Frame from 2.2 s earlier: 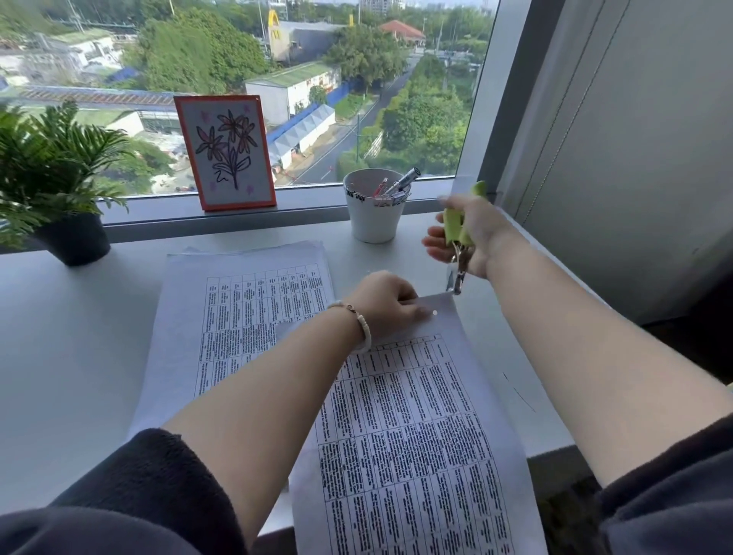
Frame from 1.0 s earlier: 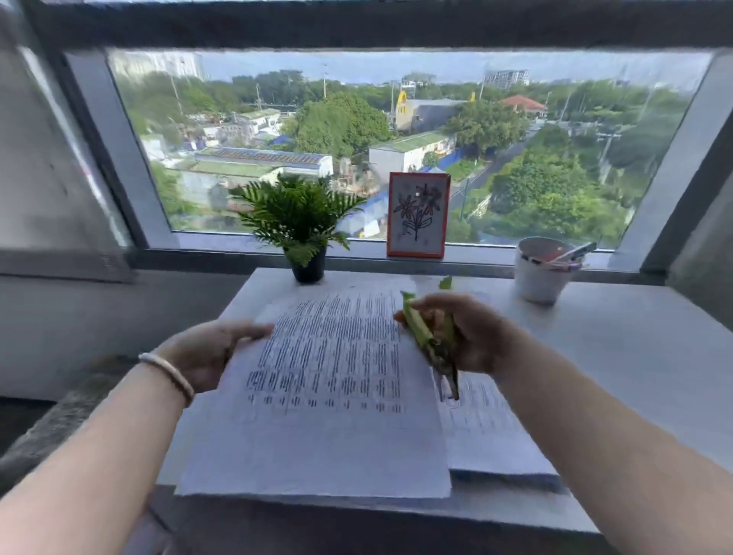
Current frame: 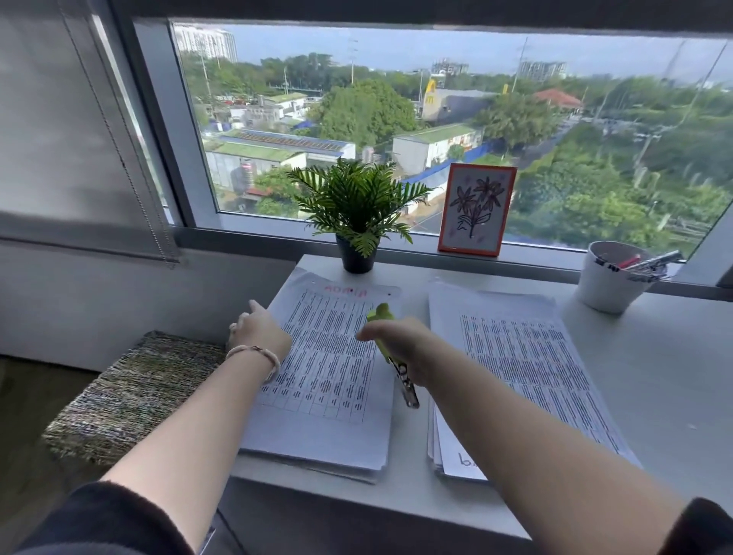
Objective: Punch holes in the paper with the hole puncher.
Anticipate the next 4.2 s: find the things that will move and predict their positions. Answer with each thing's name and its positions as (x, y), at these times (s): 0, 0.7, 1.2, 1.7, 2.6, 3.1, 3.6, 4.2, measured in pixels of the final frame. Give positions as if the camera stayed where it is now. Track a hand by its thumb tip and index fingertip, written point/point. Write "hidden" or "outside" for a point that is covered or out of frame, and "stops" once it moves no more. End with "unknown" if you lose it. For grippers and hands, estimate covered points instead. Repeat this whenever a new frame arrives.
green-handled hole puncher: (395, 359) (574, 361) (565, 371) (596, 359) (718, 304) outside (705, 260) (658, 284)
printed sheets marked ADMIN in red: (326, 360) (311, 352) stops
printed sheets marked 29: (527, 368) (527, 368) (531, 381) (537, 365) (622, 290) (715, 455) outside outside
left hand: (278, 337)/(253, 311) (443, 337)/(437, 348) (458, 336)/(458, 306) (466, 331)/(455, 327) (535, 252)/(531, 244) (572, 333)/(575, 343) (627, 353)/(606, 370) (627, 357)/(627, 369)
right hand: (355, 333)/(371, 333) (584, 321)/(553, 331) (572, 332)/(552, 341) (591, 317)/(580, 322) (695, 256)/(664, 260) outside (673, 247)/(674, 254) (645, 249)/(637, 257)

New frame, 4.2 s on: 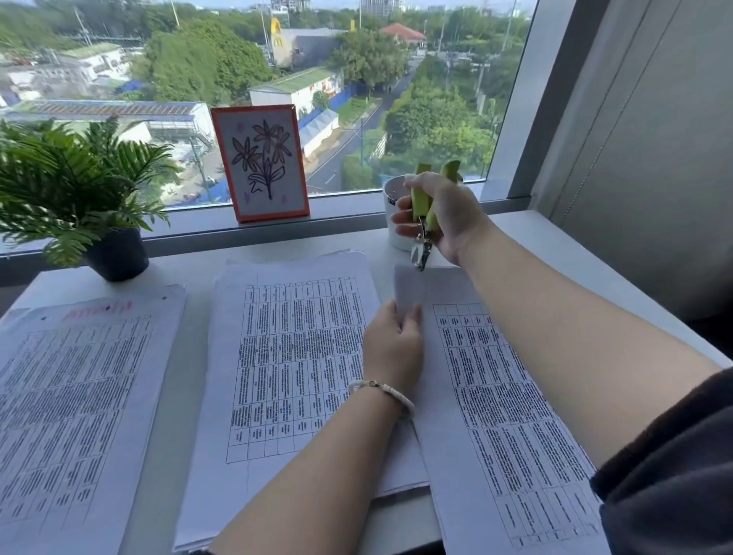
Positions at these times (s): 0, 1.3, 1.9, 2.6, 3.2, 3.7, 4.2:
green-handled hole puncher: (426, 217) (423, 225) (422, 226) (418, 238) (417, 252) stops
printed sheets marked 29: (504, 406) (502, 414) (504, 413) (503, 424) (501, 434) (508, 432) (509, 433)
right hand: (406, 181)/(402, 192) (409, 195)/(405, 198) (399, 191)/(396, 204) (392, 194)/(400, 213) (395, 215)/(399, 235) (417, 195)/(391, 225) (425, 176)/(398, 219)

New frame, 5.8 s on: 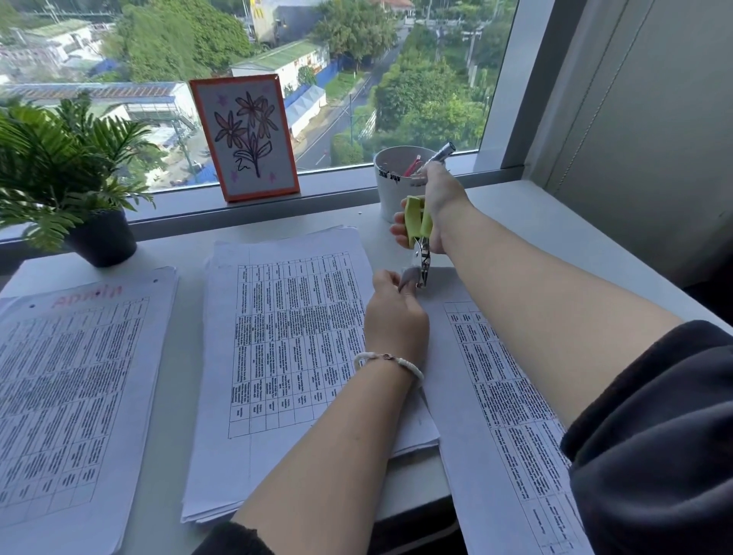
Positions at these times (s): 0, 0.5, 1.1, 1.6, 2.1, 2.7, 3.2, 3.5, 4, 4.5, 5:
green-handled hole puncher: (420, 235) (453, 223) (468, 224) (468, 232) (466, 234) (485, 233) (515, 228) (511, 232) (511, 242) (510, 244) (679, 301)
printed sheets marked 29: (498, 406) (516, 399) (524, 397) (529, 407) (528, 411) (534, 410) (531, 416) (527, 421) (527, 429) (526, 431) (540, 401)
left hand: (409, 275)/(403, 282) (402, 276)/(396, 281) (436, 267)/(412, 242) (467, 267)/(452, 283) (457, 278)/(449, 294) (460, 285)/(446, 293) (457, 294)/(432, 303) (485, 287)/(467, 289) (507, 280)/(491, 293) (514, 283)/(487, 297) (501, 249)/(463, 267)
right hand: (416, 175)/(399, 206) (448, 155)/(427, 196) (466, 157)/(451, 191) (468, 172)/(455, 198) (462, 185)/(452, 205) (471, 172)/(459, 206) (508, 163)/(492, 198) (506, 171)/(491, 198) (504, 188)/(495, 208) (499, 185)/(486, 215) (610, 236)/(571, 287)

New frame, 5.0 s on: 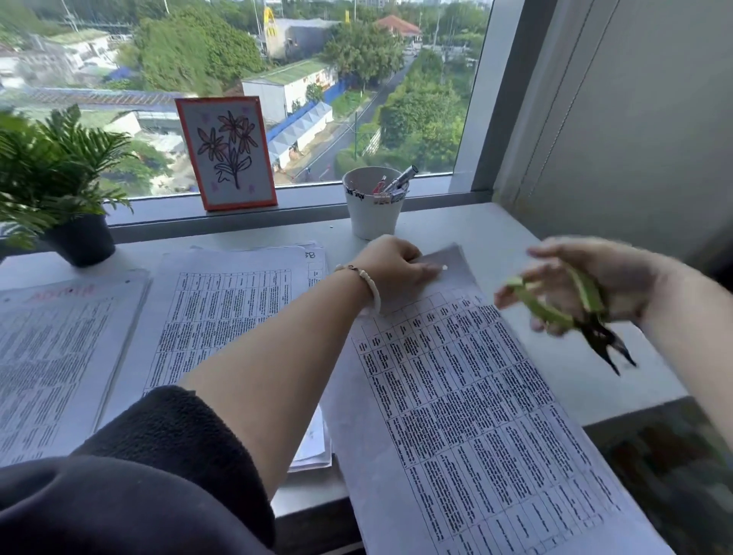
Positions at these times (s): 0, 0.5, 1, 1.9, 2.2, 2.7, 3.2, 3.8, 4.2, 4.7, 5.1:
green-handled hole puncher: (578, 318) (534, 277) (228, 355) (85, 416) (264, 273) (315, 331) (324, 316) (398, 360) (393, 352) (357, 263) (341, 310)
printed sheets marked 29: (464, 406) (405, 355) (100, 378) (36, 391) (2, 395) stops
printed sheets with tables: (218, 320) (218, 320) (218, 320) (218, 320) (218, 320) (218, 320) (209, 353) (237, 363) (256, 362) (87, 117) (88, 181)
left hand: (443, 266)/(407, 280) (282, 206)/(253, 219) outside outside (59, 359)/(67, 322) (167, 360)/(161, 315) (192, 345)/(190, 331) (210, 326)/(217, 342) (233, 334)/(244, 340) (87, 152)/(97, 140) (134, 221)/(133, 223)
right hand: (520, 257)/(497, 302) (464, 204)/(419, 267) (153, 283)/(156, 329) outside/(44, 374) (230, 303)/(265, 302) (280, 368)/(318, 326) (293, 336)/(320, 309) (354, 345)/(335, 335) (333, 332)/(334, 338) (295, 194)/(298, 191) (275, 234)/(285, 246)

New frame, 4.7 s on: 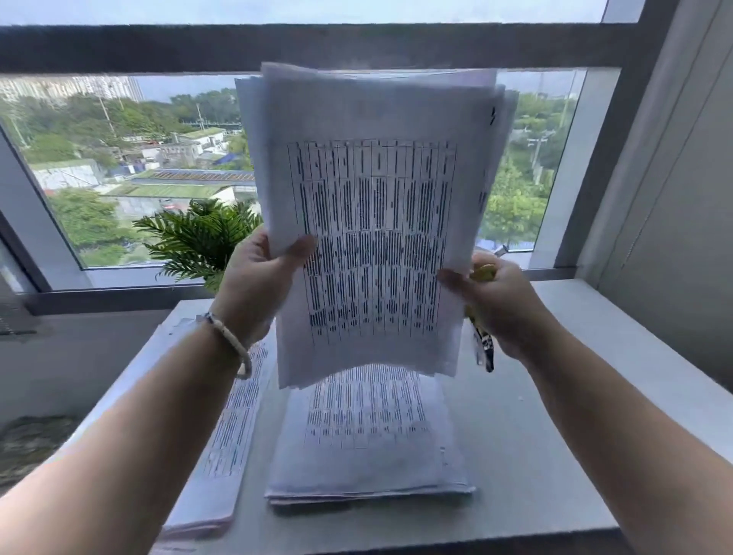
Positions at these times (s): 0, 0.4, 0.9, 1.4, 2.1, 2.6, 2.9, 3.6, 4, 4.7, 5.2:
green-handled hole puncher: (481, 326) (464, 364) (482, 386) (677, 489) (477, 283) (471, 293) (477, 289) (477, 295) (482, 297) (487, 315) (488, 331)
printed sheets with tables: (372, 235) (362, 266) (379, 285) (500, 392) (534, 457) (534, 469) (535, 471) (531, 461) (532, 466) (551, 493) (558, 506)
left hand: (316, 242)/(315, 233) (322, 285)/(317, 285) (338, 307)/(332, 303) (392, 310)/(398, 314) (453, 360)/(463, 370) (456, 359)/(461, 376) (453, 363)/(461, 376) (454, 359)/(452, 379) (456, 354)/(449, 375) (471, 354)/(464, 359) (478, 364)/(468, 375)
right hand: (435, 271)/(435, 269) (413, 299)/(418, 308) (424, 330)/(432, 337) (569, 435)/(614, 445) (480, 242)/(477, 246) (462, 253)/(458, 259) (472, 251)/(467, 256) (484, 255)/(481, 255) (476, 254)/(468, 262) (466, 267)/(472, 274) (468, 285)/(476, 292)

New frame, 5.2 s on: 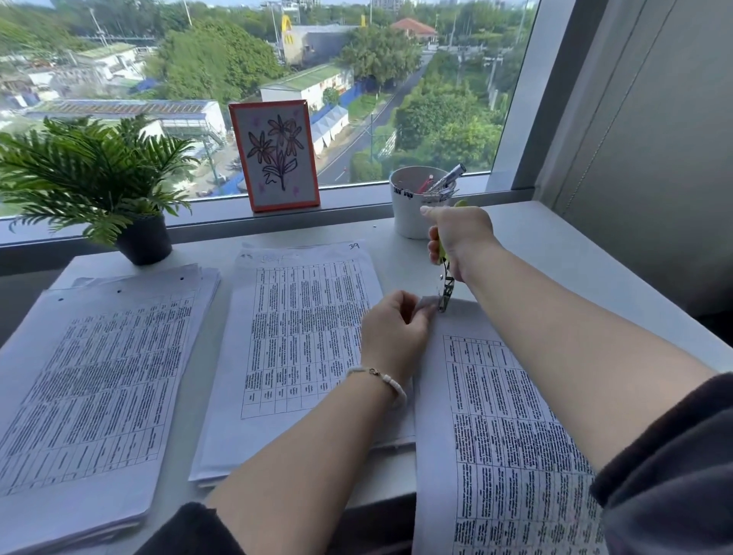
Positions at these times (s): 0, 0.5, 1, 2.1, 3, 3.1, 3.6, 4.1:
green-handled hole puncher: (444, 263) (447, 259) (447, 256) (465, 261) (463, 265) (462, 265) (493, 258) (507, 263)
printed sheets with tables: (515, 437) (513, 440) (505, 445) (494, 434) (506, 444) (506, 444) (480, 443) (468, 447)
left hand: (434, 300)/(424, 313) (438, 296)/(426, 314) (436, 295)/(423, 312) (432, 299)/(414, 269) (457, 308)/(438, 318) (458, 308)/(435, 319) (443, 313)/(427, 310) (435, 316)/(419, 311)
right hand: (422, 211)/(431, 219) (429, 221)/(428, 230) (430, 215)/(432, 227) (437, 212)/(444, 218) (442, 231)/(438, 237) (437, 233)/(434, 240) (464, 222)/(463, 228) (474, 223)/(484, 228)

